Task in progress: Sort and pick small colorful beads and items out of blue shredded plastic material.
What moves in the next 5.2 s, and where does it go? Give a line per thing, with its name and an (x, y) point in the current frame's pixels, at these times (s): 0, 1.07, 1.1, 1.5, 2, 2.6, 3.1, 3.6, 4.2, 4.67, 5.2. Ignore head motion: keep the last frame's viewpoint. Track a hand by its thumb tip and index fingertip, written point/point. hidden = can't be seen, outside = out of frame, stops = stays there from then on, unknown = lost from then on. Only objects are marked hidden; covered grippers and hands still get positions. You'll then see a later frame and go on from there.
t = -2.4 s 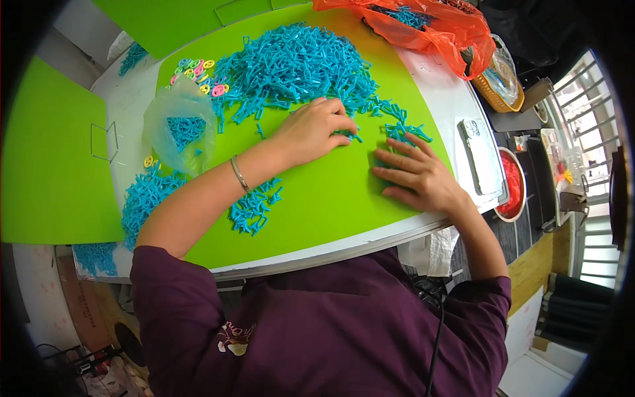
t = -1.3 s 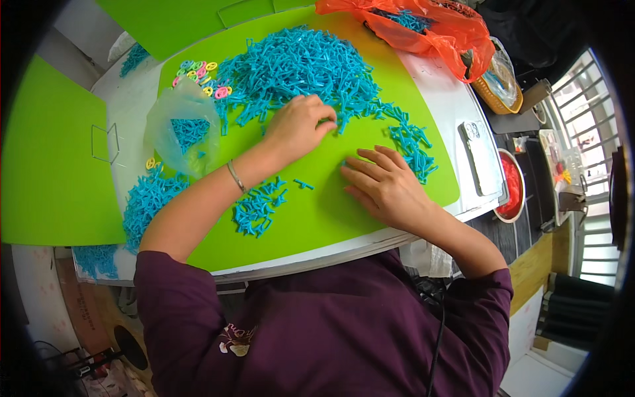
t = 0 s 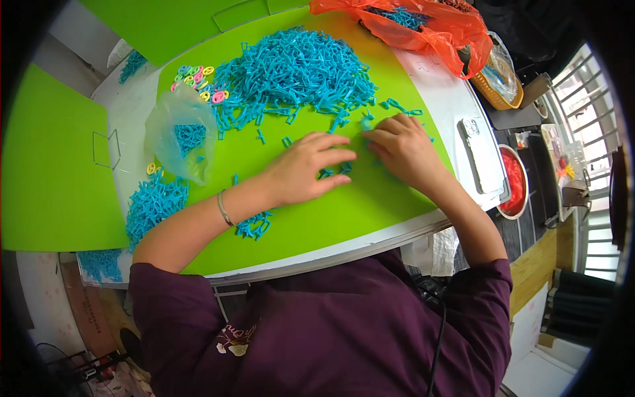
bunch of blue plastic loop pieces: hidden (396, 155) (397, 155) (412, 150) (391, 126) (388, 124) (383, 121) (383, 121) (383, 121) (383, 121) hidden
bunch of short blue plastic pegs: (334, 173) (309, 176) (309, 176) (309, 184) (309, 194) stops
left hand: (341, 173)/(348, 155) (360, 137)/(364, 124) (357, 139)/(361, 128) (313, 181)/(324, 173) (322, 200)/(329, 189) (343, 152)/(334, 143) (329, 117)/(334, 111) (309, 76)/(309, 68) (347, 161)/(348, 127) (351, 202)/(350, 160) (340, 163)/(329, 132)
right hand: (375, 152)/(366, 138) (390, 146)/(385, 126) (392, 146)/(386, 126) (424, 146)/(431, 99) (384, 140)/(399, 80) (364, 119)/(351, 101) (388, 110)/(379, 104) (371, 119)/(364, 112) (400, 142)/(396, 129) (373, 167)/(357, 147) (377, 129)/(364, 116)

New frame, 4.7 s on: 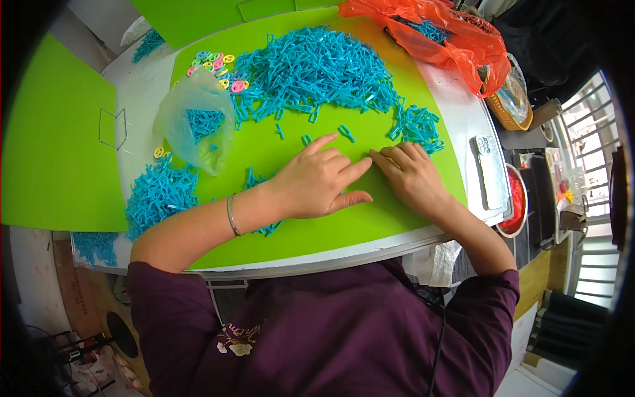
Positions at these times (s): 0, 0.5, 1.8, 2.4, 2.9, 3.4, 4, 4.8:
large heap of blue plastic pieces: (314, 69) (314, 69) (314, 69) (306, 60) stops
left hand: (366, 207)/(367, 165) (358, 167)/(349, 135) (320, 160)/(328, 143) (314, 82)/(315, 49) (334, 73)/(339, 45) (321, 110)/(330, 102) (341, 105)/(349, 97) (319, 158)/(313, 141)
right hand: (388, 175)/(374, 153) (394, 137)/(383, 123) (399, 152)/(397, 145) (342, 83)/(335, 49) (400, 100)/(390, 78) (414, 93)/(406, 78) (407, 99)/(397, 89) (364, 129)/(346, 112)

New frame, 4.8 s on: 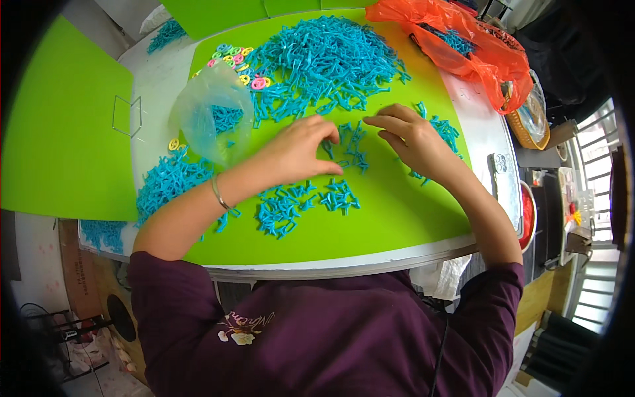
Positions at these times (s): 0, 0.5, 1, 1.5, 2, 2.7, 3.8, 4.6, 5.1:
bunch of blue plastic loop pieces: (439, 141) (439, 141) (439, 141) (432, 146) (420, 137) stops
bunch of short blue plastic pegs: (338, 197) (338, 197) (338, 197) (335, 202) (320, 193) stops
blue plastic loop piece: hidden hidden hidden hidden hidden hidden hidden (309, 114) (334, 114)
left hand: (337, 163)/(332, 145) (324, 139)/(315, 136) (378, 117)/(373, 105) (335, 196)/(339, 186) (305, 130)/(300, 123) (302, 128)/(304, 115) (368, 167)/(372, 152) (307, 136)/(306, 126) (332, 135)/(335, 119)
right hand: (384, 137)/(367, 118) (382, 180)/(351, 158) (406, 106)/(392, 92) (430, 169)/(426, 150) (360, 136)/(344, 119) (385, 146)/(356, 128) (442, 123)/(427, 114) (408, 134)/(403, 123) (410, 124)/(410, 118)

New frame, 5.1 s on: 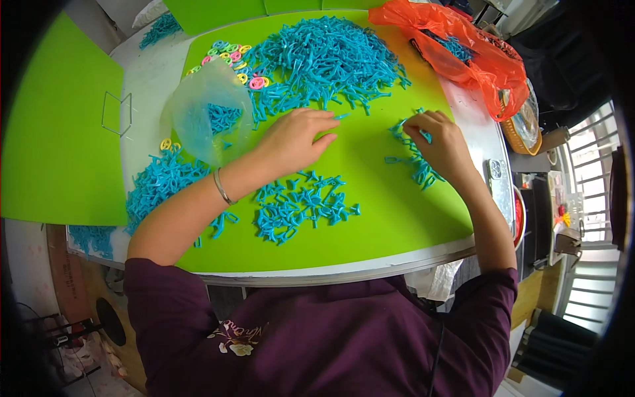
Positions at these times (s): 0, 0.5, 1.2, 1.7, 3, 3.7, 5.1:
left hand: (331, 138)/(335, 121) (325, 113)/(328, 103) (312, 165)/(313, 154) (340, 199)/(339, 179) (307, 156)/(305, 150) (364, 107)/(365, 98) (320, 118)/(316, 112)
right hand: (411, 129)/(410, 123) (394, 127)/(398, 124) (347, 182)/(338, 174) (390, 156)/(380, 136) (400, 126)/(390, 117) (389, 120)/(380, 111) (371, 155)/(335, 154)

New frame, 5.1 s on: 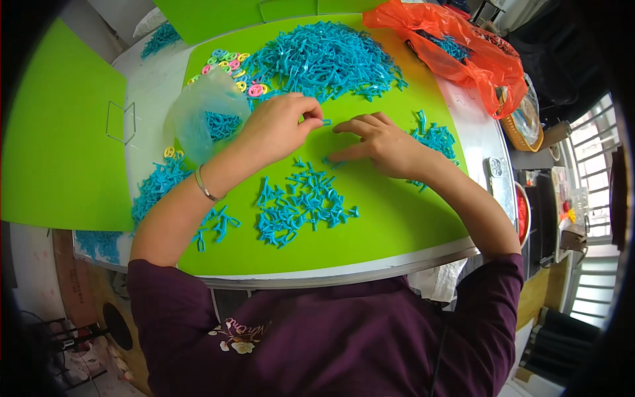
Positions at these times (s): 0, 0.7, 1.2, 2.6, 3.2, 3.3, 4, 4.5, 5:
bunch of blue plastic loop pieces: (433, 145) (433, 145) (421, 151) stops
left hand: (317, 123)/(313, 117) (364, 125)/(367, 114) (363, 124)/(367, 112) (356, 110)/(359, 101) (341, 120)/(339, 103) (334, 112)/(332, 97) (354, 126)/(352, 117) (352, 115)/(344, 110) (341, 135)/(338, 130)
right hand: (369, 157)/(333, 157) (397, 118)/(373, 100) (429, 136)/(410, 131) (388, 106)/(387, 102) (396, 103)/(391, 84) (406, 103)/(400, 87) (410, 91)/(403, 81) (375, 125)/(372, 113) (357, 152)/(351, 130)

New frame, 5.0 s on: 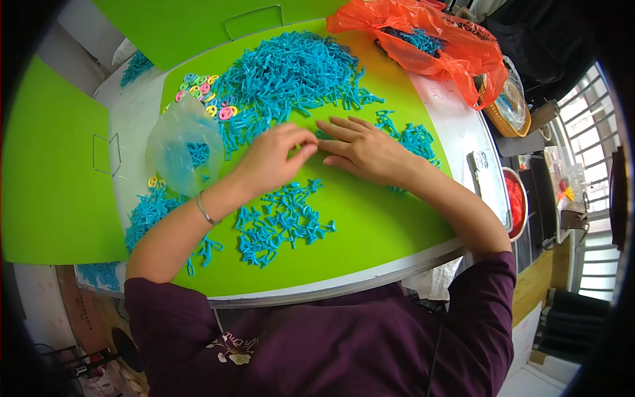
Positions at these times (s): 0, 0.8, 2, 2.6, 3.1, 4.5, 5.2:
left hand: (311, 149)/(308, 144) (337, 122)/(332, 114) (336, 143)/(336, 131) (346, 125)/(350, 119) (304, 100)/(302, 86) (333, 180)/(335, 169) (342, 177)/(344, 153)
right hand: (329, 164)/(322, 142) (394, 106)/(390, 95) (362, 107)/(361, 97) (368, 105)/(363, 93) (356, 91)/(347, 77) (358, 122)/(355, 113) (370, 107)/(349, 92)

